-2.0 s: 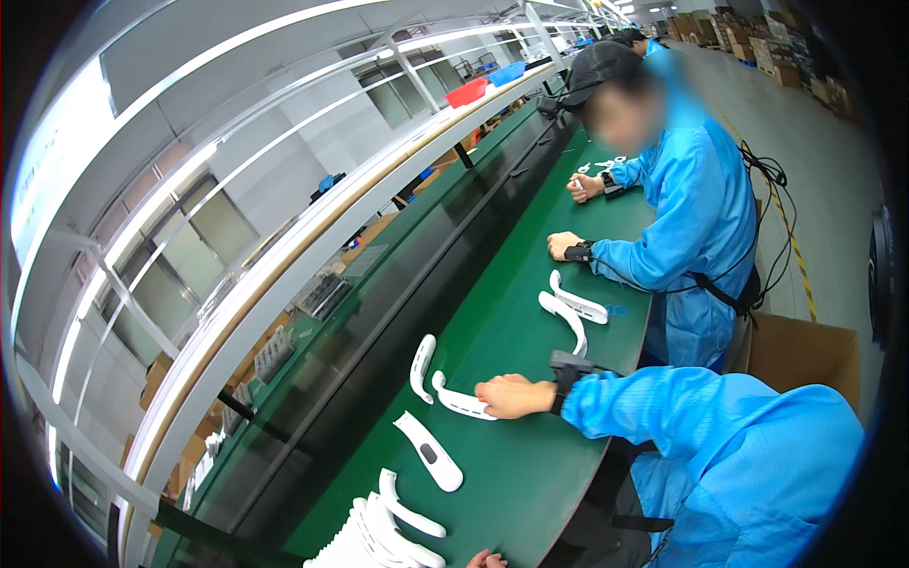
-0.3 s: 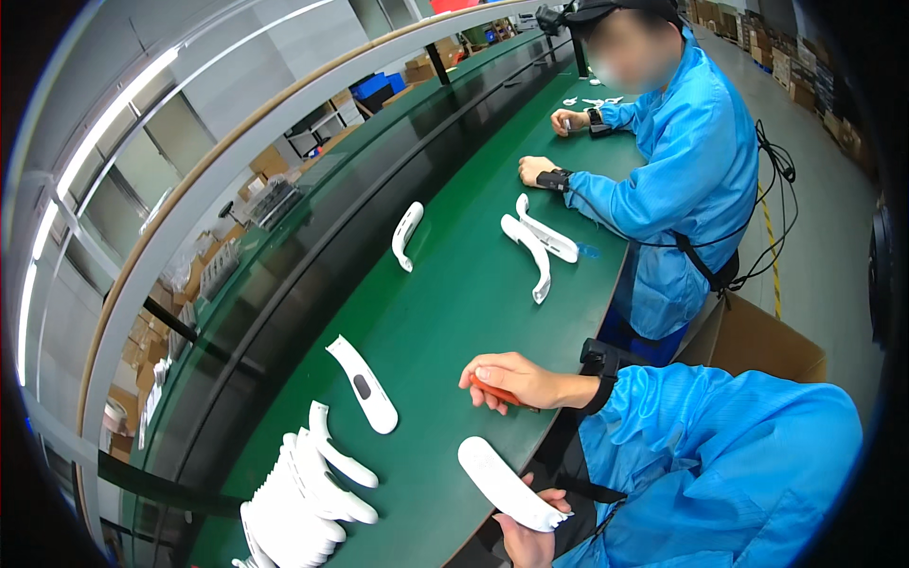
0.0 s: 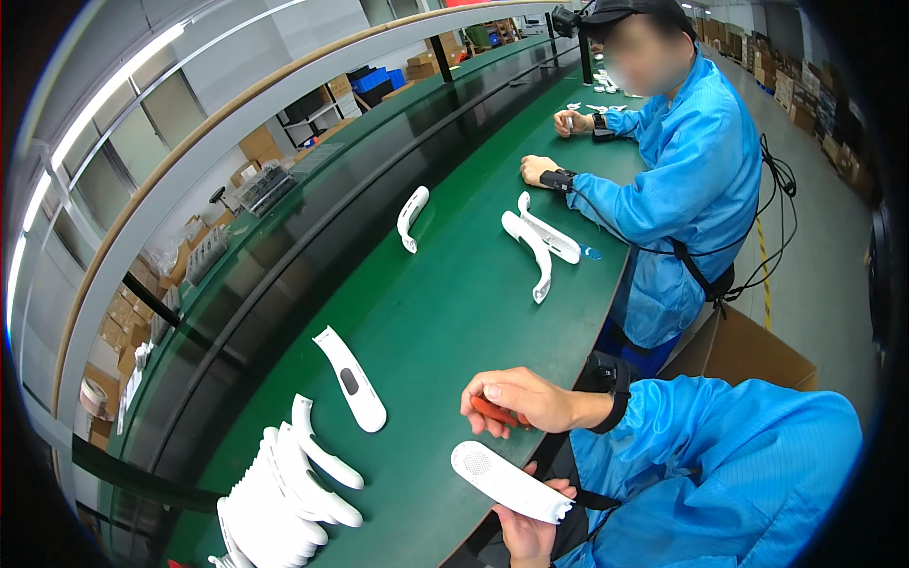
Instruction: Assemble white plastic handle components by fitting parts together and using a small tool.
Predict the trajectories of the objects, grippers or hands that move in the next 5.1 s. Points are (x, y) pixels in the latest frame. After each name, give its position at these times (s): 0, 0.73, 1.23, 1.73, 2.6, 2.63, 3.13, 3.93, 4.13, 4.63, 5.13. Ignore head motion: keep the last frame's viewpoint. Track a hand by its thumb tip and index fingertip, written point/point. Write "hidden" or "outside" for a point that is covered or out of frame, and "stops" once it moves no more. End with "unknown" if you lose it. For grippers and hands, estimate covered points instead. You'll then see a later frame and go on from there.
white curved plastic handle shell: (508, 484) (516, 494) (514, 492) (514, 492) (511, 492) (512, 492) (511, 489) (516, 495) (532, 507) (510, 481) (511, 482)
orange-handled cutters: (493, 412) (464, 458) (468, 458) (471, 459) (479, 461) (479, 460) (477, 459) (469, 467) (457, 481) (475, 444) (481, 442)
left hand: (493, 508)/(531, 471) (489, 507)/(546, 481) (490, 507)/(542, 476) (492, 507)/(543, 479) (491, 511)/(543, 484) (491, 511)/(542, 483) (491, 507)/(540, 478) (491, 508)/(538, 477) (492, 507)/(540, 476) (498, 503)/(537, 470) (500, 504)/(532, 473)
right hand: (486, 387)/(469, 414) (465, 442)/(452, 467) (473, 442)/(458, 465) (479, 437)/(461, 462) (486, 443)/(465, 466) (486, 443)/(466, 466) (484, 440)/(465, 462) (476, 460)/(458, 475) (462, 478)/(450, 483) (480, 439)/(459, 448) (488, 434)/(467, 444)

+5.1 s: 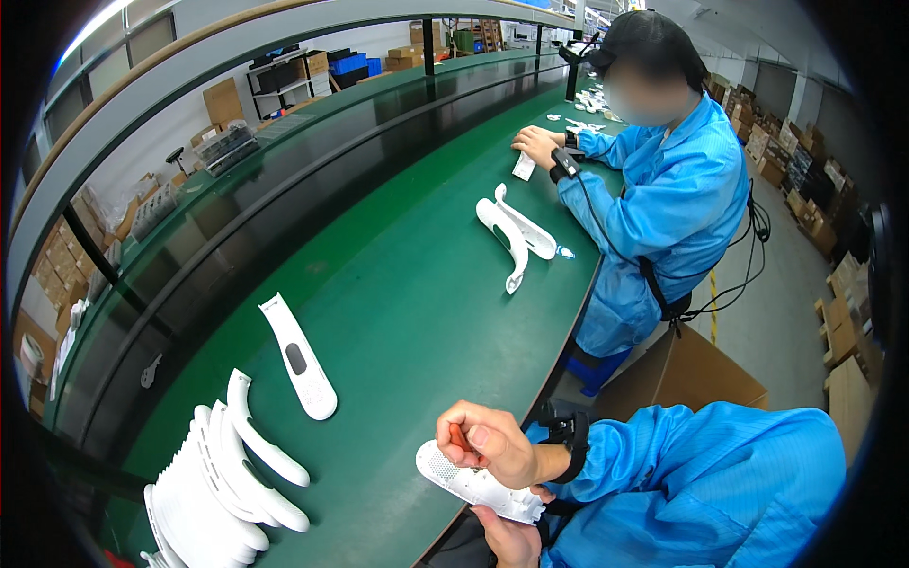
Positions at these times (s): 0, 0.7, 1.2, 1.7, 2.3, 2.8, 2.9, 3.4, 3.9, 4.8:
orange-handled cutters: (462, 437) (466, 439) (466, 436) (471, 437) (473, 440) (472, 439) (473, 439) (470, 441) (466, 438) (447, 452)
left hand: (467, 508)/(497, 475) (462, 504)/(483, 467) (461, 503)/(478, 470) (463, 502)/(481, 471) (465, 504)/(485, 471) (465, 503)/(482, 472) (464, 504)/(482, 472) (464, 503)/(486, 472) (457, 508)/(495, 471) (455, 507)/(504, 475)
right hand: (474, 427)/(442, 440) (481, 428)/(446, 439) (476, 426)/(445, 437) (481, 421)/(451, 431) (480, 425)/(452, 435) (481, 422)/(452, 433) (480, 423)/(452, 434) (475, 439)/(450, 445) (474, 427)/(444, 446) (450, 448)/(431, 460)

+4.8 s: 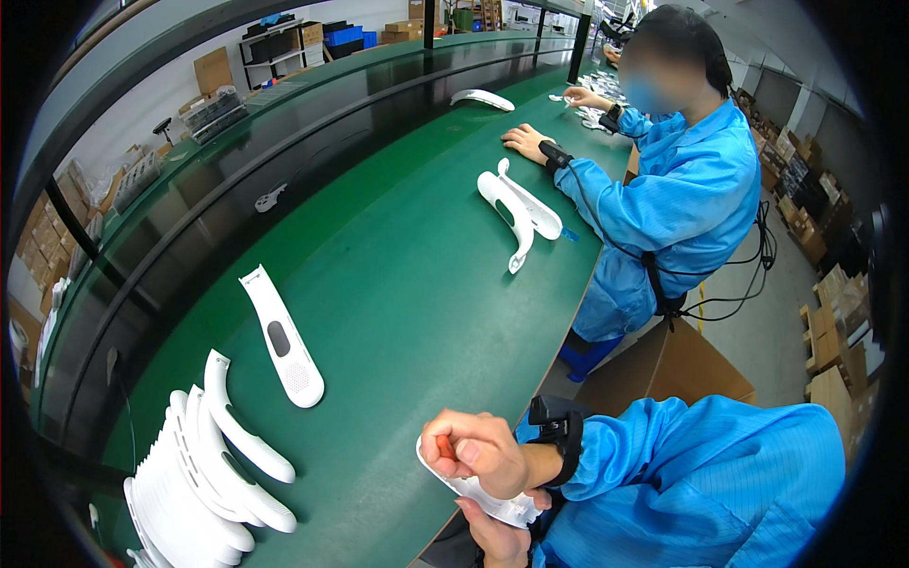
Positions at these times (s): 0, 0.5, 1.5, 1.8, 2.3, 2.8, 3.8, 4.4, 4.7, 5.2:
white curved plastic handle shell: (476, 491) hidden hidden hidden (432, 470) (430, 468) (435, 453) (437, 461) stops
orange-handled cutters: (449, 450) hidden hidden hidden (484, 417) (455, 458) (484, 500) (461, 462) (472, 462) (468, 462)
left hand: (450, 502)/(500, 468) (474, 522)/(500, 497) (478, 519)/(499, 483) (476, 523)/(497, 484) (460, 506)/(470, 476) (483, 496)/(498, 483) (486, 496)/(490, 482) (484, 498)/(505, 487) stops
right hand: (454, 447)/(430, 457) (432, 461)/(418, 462) (749, 552)/outside (756, 544)/outside (491, 414)/(468, 431) (472, 454)/(432, 467) (485, 504)/(450, 498) (468, 447)/(436, 456) (476, 448)/(450, 458) (481, 445)/(447, 453)

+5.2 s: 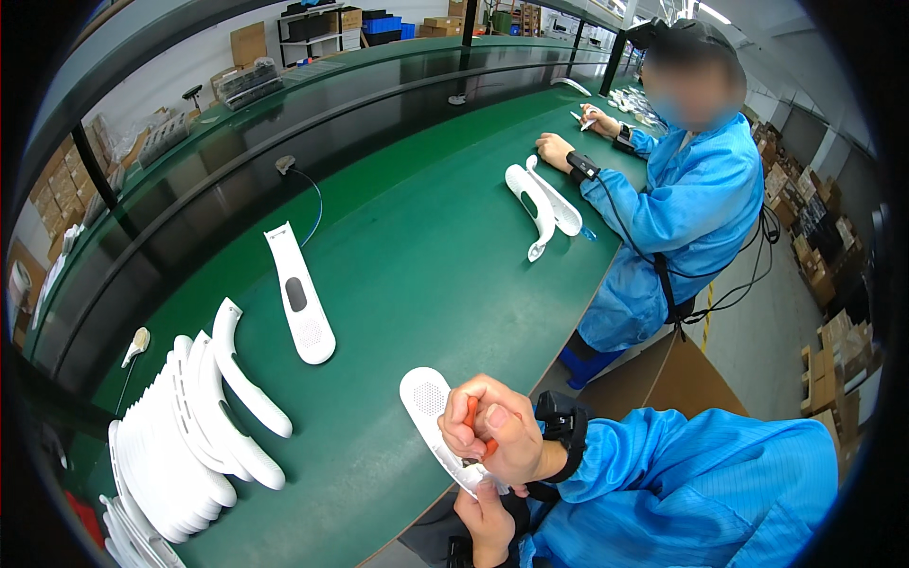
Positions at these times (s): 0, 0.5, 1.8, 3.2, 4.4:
white curved plastic handle shell: (442, 433) (442, 433) (438, 432) (475, 388) (458, 113)
orange-handled cutters: (477, 427) (482, 427) (482, 431) (450, 369) (450, 282)
white curved plastic handle shell: (297, 294) (297, 294) (297, 294) (297, 294) (385, 317)
left hand: (482, 479)/(505, 475) (485, 479)/(506, 477) (486, 479)/(495, 472) (444, 473)/(425, 444) (406, 484)/(391, 468)
right hand: (493, 409)/(456, 418) (503, 406)/(463, 416) (498, 414)/(464, 424) (439, 388)/(434, 380) (440, 298)/(425, 288)

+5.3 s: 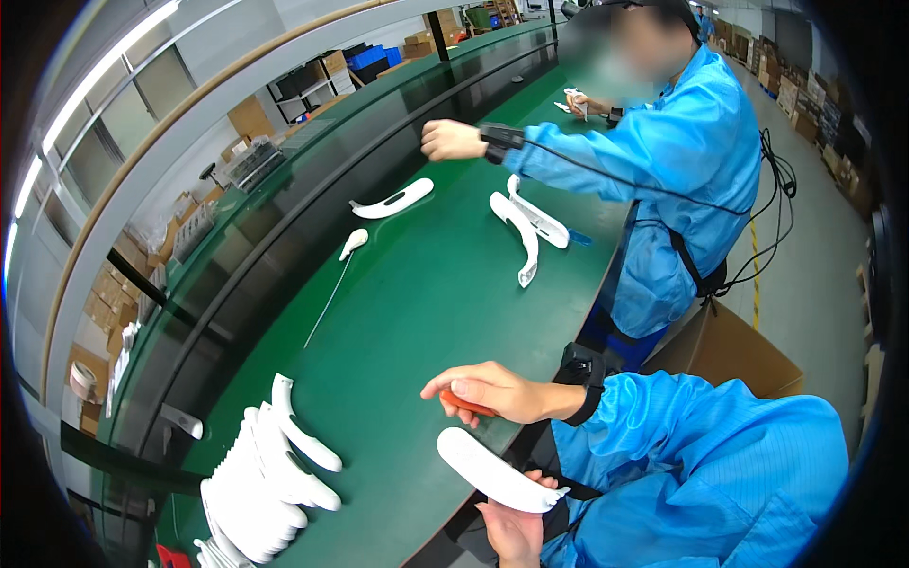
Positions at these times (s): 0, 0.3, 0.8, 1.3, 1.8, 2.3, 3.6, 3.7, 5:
orange-handled cutters: (467, 402) (480, 408) (450, 454) (443, 453) (446, 452) (433, 453) (466, 432) (465, 429) hidden
left hand: (479, 505)/(513, 472) (473, 487)/(521, 449) (467, 485)/(513, 449) (469, 485)/(514, 449) (466, 484)/(515, 450) (472, 481)/(513, 445) (483, 483)/(512, 447) stops
right hand: (452, 387)/(432, 404) (479, 381)/(459, 411) (440, 433)/(434, 463) (434, 431)/(430, 461) (442, 435)/(433, 458) (433, 444)/(423, 459) (464, 418)/(451, 429) (466, 417)/(451, 427) (467, 440)/(455, 440)

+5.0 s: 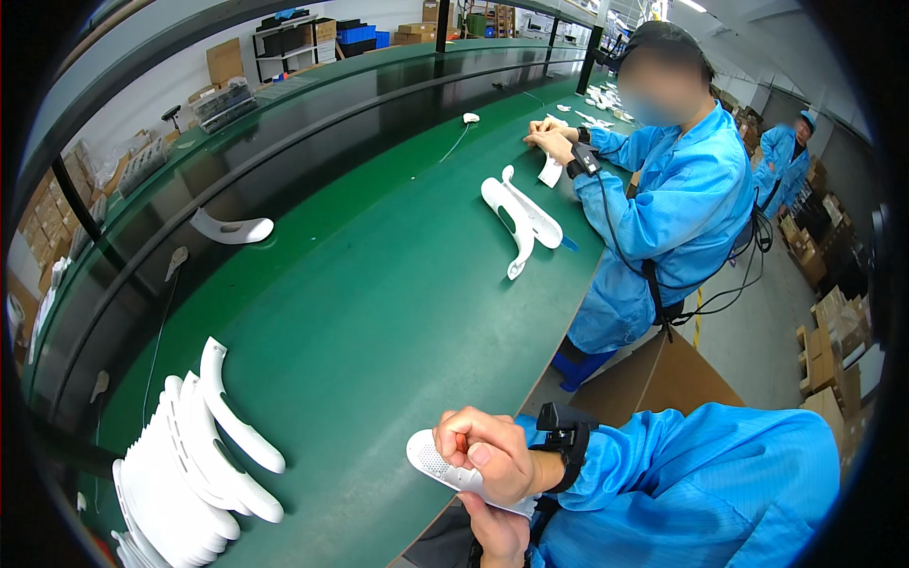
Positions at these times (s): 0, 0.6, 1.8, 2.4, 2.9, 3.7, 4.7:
orange-handled cutters: hidden hidden hidden (426, 354) (389, 191) hidden hidden
white curved plastic handle shell: (466, 477) (468, 502) hidden hidden hidden hidden hidden
white curved plastic handle shell: (232, 230) (232, 230) (232, 230) (232, 230) (232, 230) (352, 140) (299, 257)
left hand: (452, 495)/(476, 457) (456, 515)/(478, 488) (324, 517)/(326, 455) (439, 554)/(459, 510) outside/(389, 523) (302, 486)/(328, 452) (301, 540)/(328, 495)
right hand: (469, 446)/(447, 445) (478, 473)/(453, 467) (403, 416)/(408, 391) (396, 371)/(414, 374) (392, 210)/(389, 207) (375, 162)/(381, 152) (327, 303)/(324, 274)

